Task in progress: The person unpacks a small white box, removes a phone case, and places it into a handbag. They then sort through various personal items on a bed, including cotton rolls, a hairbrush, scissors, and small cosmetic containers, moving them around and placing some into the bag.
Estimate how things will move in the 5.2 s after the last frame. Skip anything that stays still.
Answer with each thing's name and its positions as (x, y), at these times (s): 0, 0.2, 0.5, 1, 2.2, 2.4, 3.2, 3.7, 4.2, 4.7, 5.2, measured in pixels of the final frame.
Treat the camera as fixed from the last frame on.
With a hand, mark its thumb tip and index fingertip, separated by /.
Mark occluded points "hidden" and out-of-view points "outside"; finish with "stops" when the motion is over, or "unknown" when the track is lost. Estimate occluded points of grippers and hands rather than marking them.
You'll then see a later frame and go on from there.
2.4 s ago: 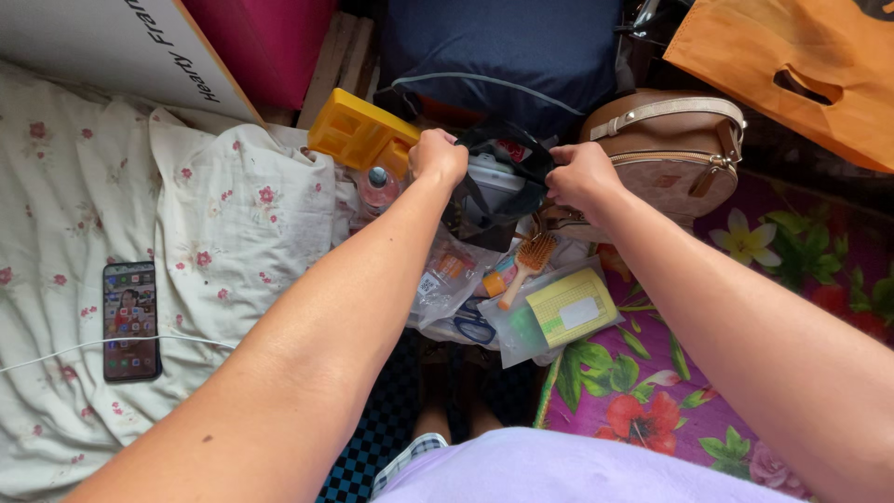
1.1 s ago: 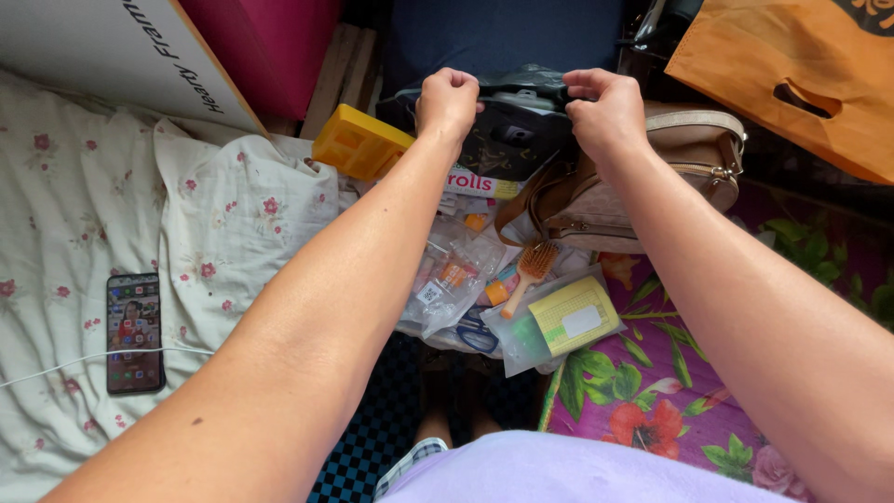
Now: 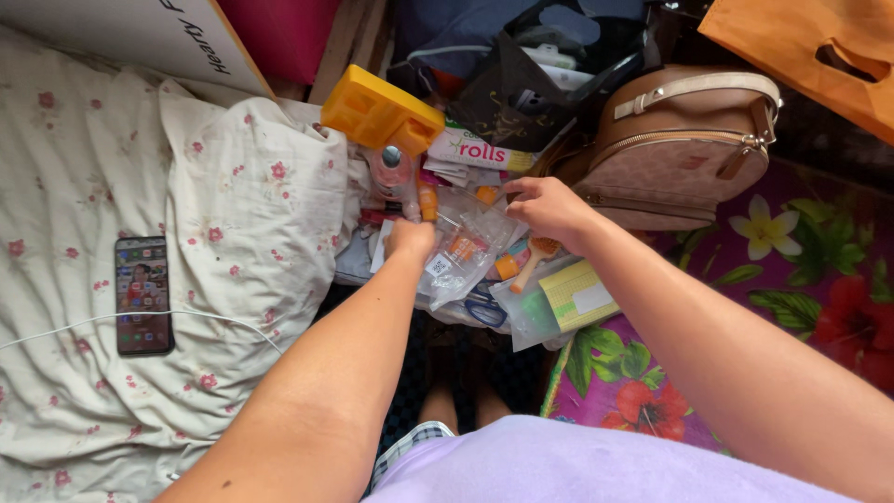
small white cardboard box: (383, 243) (392, 234) (390, 240) (392, 219) (506, 172) (511, 171) (528, 176) (504, 163) (498, 186) (536, 193) (581, 177)
left hand: (423, 224)/(410, 227) (403, 244)/(374, 239) (395, 252)/(388, 255) (396, 219)/(390, 228) (473, 143)/(477, 155) (472, 148)/(479, 152) (489, 133)/(501, 140) (451, 131)/(470, 140) (461, 148)/(486, 162) (515, 147)/(539, 159) (557, 138)/(585, 149)
right hand: (508, 211)/(502, 189) (501, 217)/(496, 200) (491, 217)/(486, 209) (490, 219)/(485, 210) (539, 171)/(535, 159) (546, 146)/(543, 164) (537, 177)/(550, 165) (560, 144)/(545, 147) (530, 190)/(518, 175) (566, 197)/(555, 171) (604, 163)/(613, 152)

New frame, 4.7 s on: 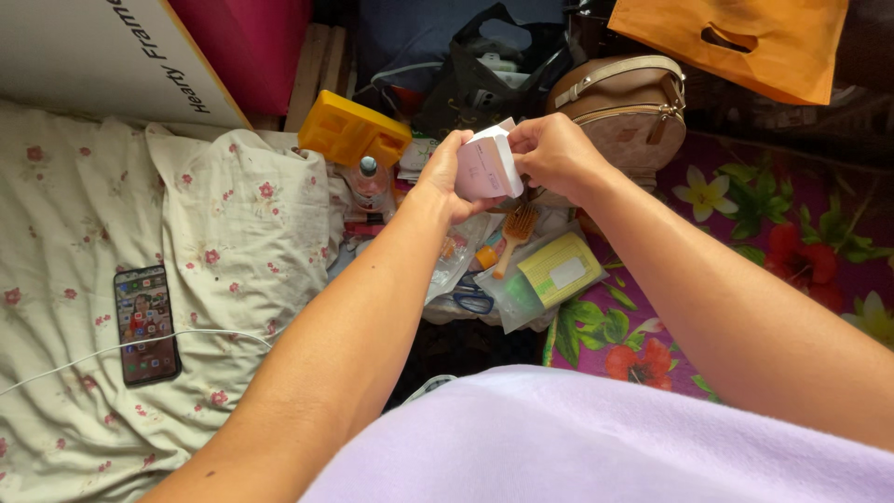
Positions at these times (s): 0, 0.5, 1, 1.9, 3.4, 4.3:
small white cardboard box: (487, 166) (521, 149) (519, 146) (522, 113) (528, 121) (537, 87)
left hand: (466, 132)/(489, 143) (498, 120)/(522, 129) (496, 118)/(524, 123) (495, 88)/(521, 93) (507, 94)/(538, 104) (517, 33)/(556, 60)
right hand: (508, 161)/(499, 144) (534, 132)/(541, 124) (539, 122)/(539, 121) (536, 94)/(538, 84) (550, 118)/(547, 115) (576, 41)/(555, 63)

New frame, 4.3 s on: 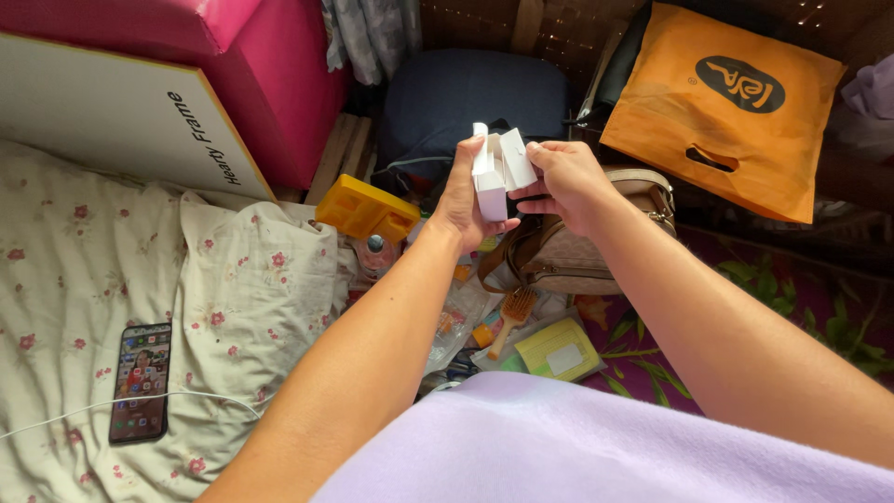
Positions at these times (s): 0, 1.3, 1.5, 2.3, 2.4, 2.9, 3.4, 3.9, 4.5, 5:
small white cardboard box: (496, 176) (511, 182) (513, 186) (502, 178) (501, 178) (497, 175) (496, 168) (493, 166) (512, 159) (504, 162)
left hand: (475, 135)/(515, 155) (494, 141)/(518, 161) (491, 150)/(504, 166) (479, 130)/(516, 154) (477, 129)/(515, 154) (475, 125)/(514, 151) (461, 125)/(508, 142) (451, 127)/(510, 139) (493, 135)/(499, 144) (483, 135)/(492, 144)
right hand: (528, 143)/(513, 158) (531, 183)/(541, 173) (536, 169)/(540, 188) (541, 156)/(510, 121) (535, 149)/(507, 144) (507, 146)/(527, 105) (500, 148)/(505, 128) (507, 132)/(496, 143) (556, 136)/(551, 112) (536, 135)/(527, 137)

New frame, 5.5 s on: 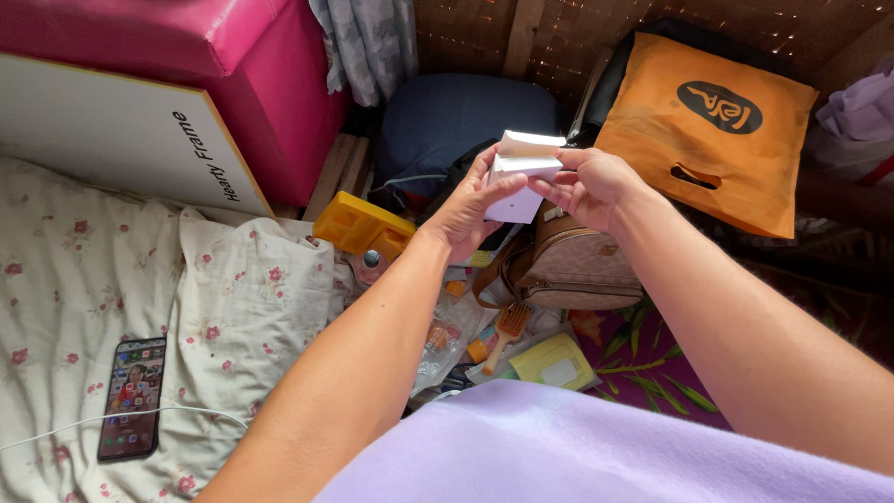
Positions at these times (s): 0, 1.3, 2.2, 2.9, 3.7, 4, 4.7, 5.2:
small white cardboard box: (522, 182) (506, 179) (512, 173) (502, 169) (499, 161) (502, 162) (510, 157) (507, 151)
left hand: (512, 172)/(505, 146) (494, 140)/(496, 154) (499, 143)/(504, 153) (475, 139)/(489, 143) (488, 150)/(489, 148) (489, 135)/(491, 140) (504, 145)/(508, 142) (536, 194)/(495, 122)
right hand: (559, 149)/(546, 162) (524, 146)/(524, 155) (525, 141)/(540, 144) (503, 194)/(504, 159) (512, 149)/(527, 143) (506, 151)/(512, 143) (537, 135)/(551, 118) (517, 151)/(506, 119)

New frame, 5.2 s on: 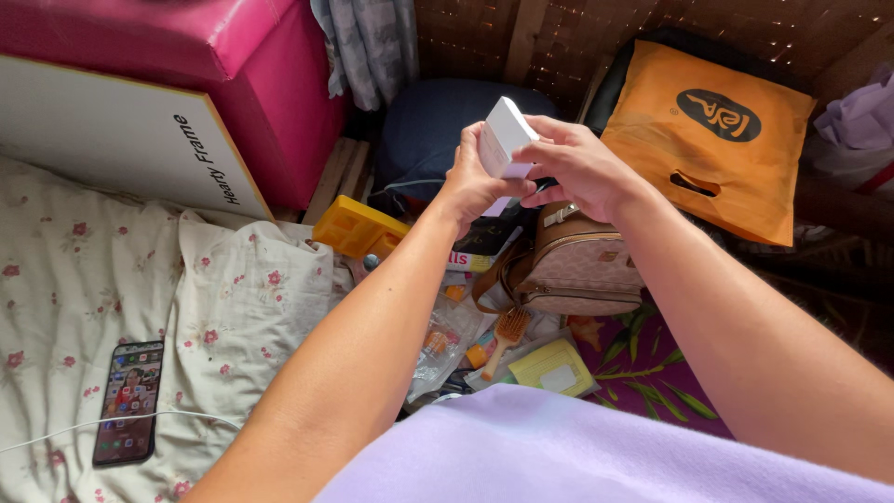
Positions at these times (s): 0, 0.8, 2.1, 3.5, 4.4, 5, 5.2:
small white cardboard box: (506, 151) (504, 176) (506, 173) (498, 161) (517, 167) (515, 175) (509, 157)
left hand: (534, 194)/(493, 123) (495, 147)/(491, 146) (495, 148)/(503, 148) (483, 141)/(485, 138) (512, 139)/(515, 135) (493, 128)/(510, 161) (482, 122)/(487, 141)
right hand: (515, 151)/(504, 119) (513, 164)/(502, 123) (531, 154)/(530, 152) (493, 160)/(514, 137) (528, 136)/(522, 130) (534, 150)/(508, 134) (530, 135)/(531, 127)

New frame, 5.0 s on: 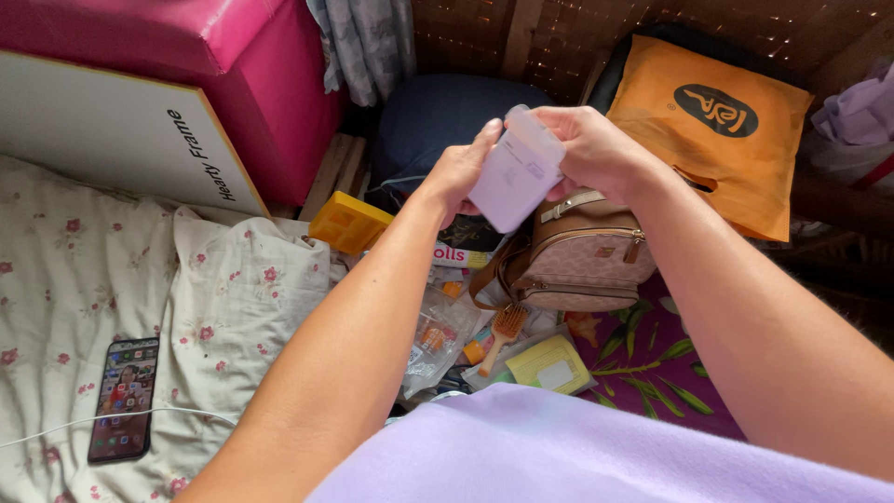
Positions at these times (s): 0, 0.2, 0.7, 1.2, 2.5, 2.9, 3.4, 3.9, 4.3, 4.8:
small white cardboard box: (514, 172) (508, 154) (492, 149) (496, 136) (528, 123) (523, 116) (517, 116) (514, 112) (517, 111) (523, 110)
left hand: (492, 125)/(509, 159) (482, 119)/(486, 139) (484, 136)/(487, 151) (474, 128)/(492, 153) (523, 88)/(530, 103) (514, 85)/(506, 78) (488, 74)/(496, 71) (476, 74)/(491, 71) (500, 78)/(493, 71) (502, 74)/(512, 84)
right hand: (533, 147)/(507, 130) (529, 132)/(531, 124) (523, 128)/(526, 137) (541, 121)/(537, 120) (546, 101)/(534, 105) (547, 88)/(536, 99) (538, 82)/(534, 80) (540, 80)/(531, 85) (542, 77)/(544, 78) (542, 74)/(541, 89)

